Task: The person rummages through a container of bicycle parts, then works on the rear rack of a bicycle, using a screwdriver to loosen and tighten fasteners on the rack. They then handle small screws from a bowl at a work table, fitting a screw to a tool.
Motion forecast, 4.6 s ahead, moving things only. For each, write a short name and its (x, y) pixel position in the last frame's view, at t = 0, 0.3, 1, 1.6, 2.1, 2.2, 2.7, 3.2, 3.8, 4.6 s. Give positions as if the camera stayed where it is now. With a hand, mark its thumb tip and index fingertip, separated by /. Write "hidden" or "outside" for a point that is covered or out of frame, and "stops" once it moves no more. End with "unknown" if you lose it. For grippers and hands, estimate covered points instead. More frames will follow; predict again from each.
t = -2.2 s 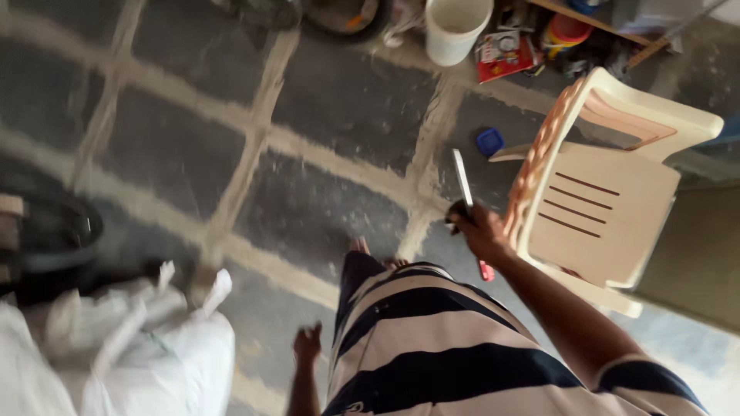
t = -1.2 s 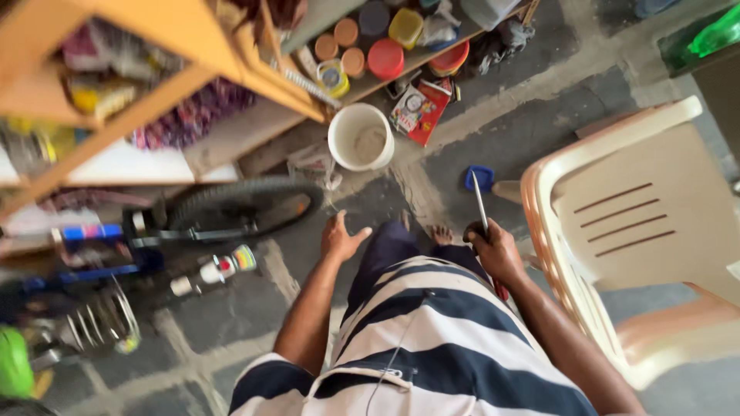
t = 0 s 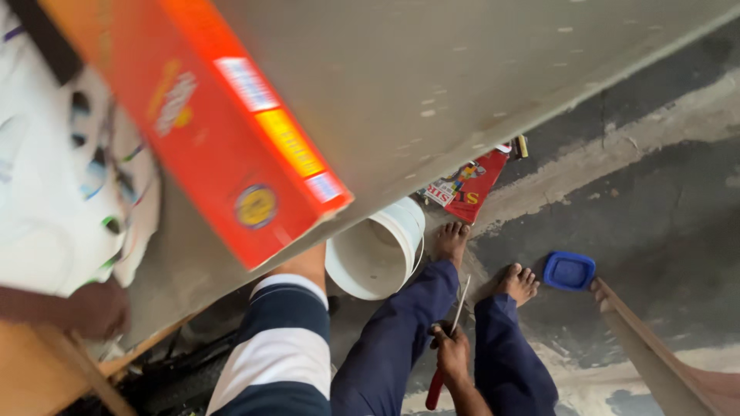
red-handled screwdriver: (450, 340) (450, 334) (443, 329) (541, 373) outside outside outside outside hidden outside
small dark bicycle part: (442, 329) (442, 325) (435, 322) (530, 357) outside outside outside outside outside outside
purple bowl of screws: hidden hidden hidden (425, 237) outside outside hidden hidden hidden hidden
left hand: (469, 227)/(470, 220) (442, 193)/(440, 186) (307, 45)/(297, 35) (389, 214)/(382, 200) outside outside outside outside outside outside
right hand: (434, 322)/(432, 323) (433, 314)/(431, 313) (426, 314)/(427, 315) (518, 354)/(520, 340) outside outside outside outside outside outside

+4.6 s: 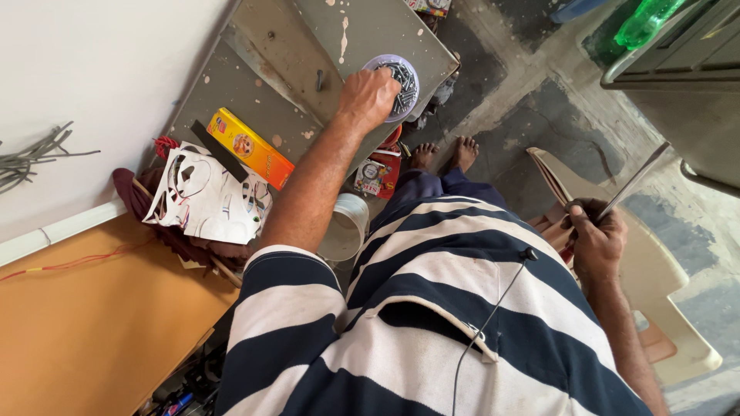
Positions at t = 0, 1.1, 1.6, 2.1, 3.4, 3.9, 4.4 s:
left hand: (391, 85)/(388, 91) (390, 86)/(389, 89) (387, 85)/(387, 89) (360, 66)/(362, 61) (395, 76)/(399, 77) (385, 85)/(387, 88) (373, 70)/(376, 72)

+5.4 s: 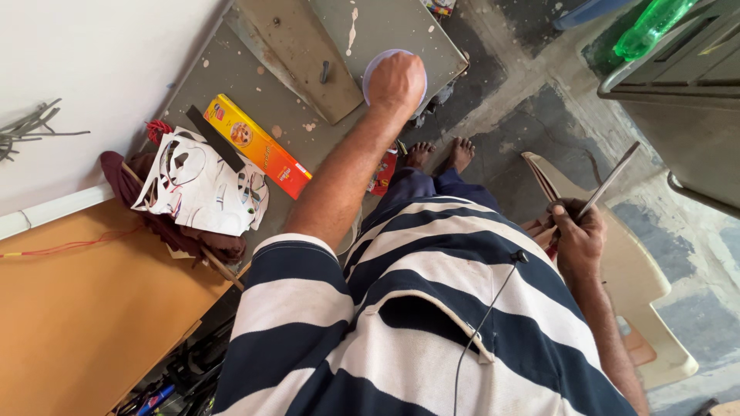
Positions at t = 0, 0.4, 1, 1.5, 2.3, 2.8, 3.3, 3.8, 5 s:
red-handled screwdriver: (587, 206) (592, 173) (555, 161) (548, 170) (551, 155) (541, 149) (557, 147) (540, 159) (545, 163)
small dark bicycle part: (565, 207) (558, 172) (508, 161) (505, 170) (504, 161) (494, 151) (498, 149) (497, 149) (497, 166)
small metal screw: hidden (429, 106) (492, 160) (489, 168) (492, 160) (486, 160) (487, 155) (483, 151) (489, 161)
left hand: (409, 69)/(409, 74) (441, 116)/(437, 108) (490, 166)/(490, 172) (483, 171)/(484, 175) (486, 164)/(487, 167) (480, 156)/(488, 160) (477, 161)/(480, 155) (480, 159)/(479, 154) (485, 162)/(481, 156)
right hand: (557, 207)/(558, 206) (547, 179)/(551, 168) (503, 163)/(505, 156) (498, 175)/(498, 167) (497, 164)/(501, 156) (499, 152)/(497, 142) (502, 148)/(506, 136) (495, 152)/(498, 143) (486, 175)/(489, 156)

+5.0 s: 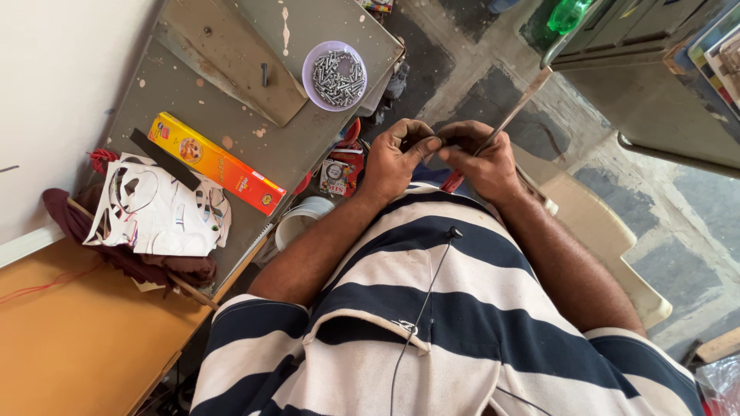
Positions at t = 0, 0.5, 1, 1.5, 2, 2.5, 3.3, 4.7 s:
red-handled screwdriver: (495, 134) (512, 136) (549, 147) (545, 141) (496, 295) hidden hidden (534, 396)
small dark bicycle part: (451, 144) (457, 146) (513, 155) (508, 147) (494, 285) hidden hidden (543, 398)
purple bowl of screws: (334, 76) (334, 76) (354, 69) (377, 152) (308, 183) hidden hidden hidden
small metal screw: (443, 141) (455, 137) (501, 150) (505, 140) hidden hidden hidden hidden
left hand: (438, 142)/(434, 137) (414, 135)/(428, 122) (357, 82)/(367, 110) (374, 168)/(376, 178) (307, 186)/(308, 191) (363, 179)/(361, 172) (379, 188)/(382, 181) (369, 210)/(384, 208)
right hand: (442, 155)/(442, 137) (460, 150)/(462, 139) (503, 159)/(508, 150) (506, 151)/(513, 139) (490, 291)/(492, 289) (474, 261)/(476, 256) (474, 229)/(476, 224) (542, 396)/(547, 392)

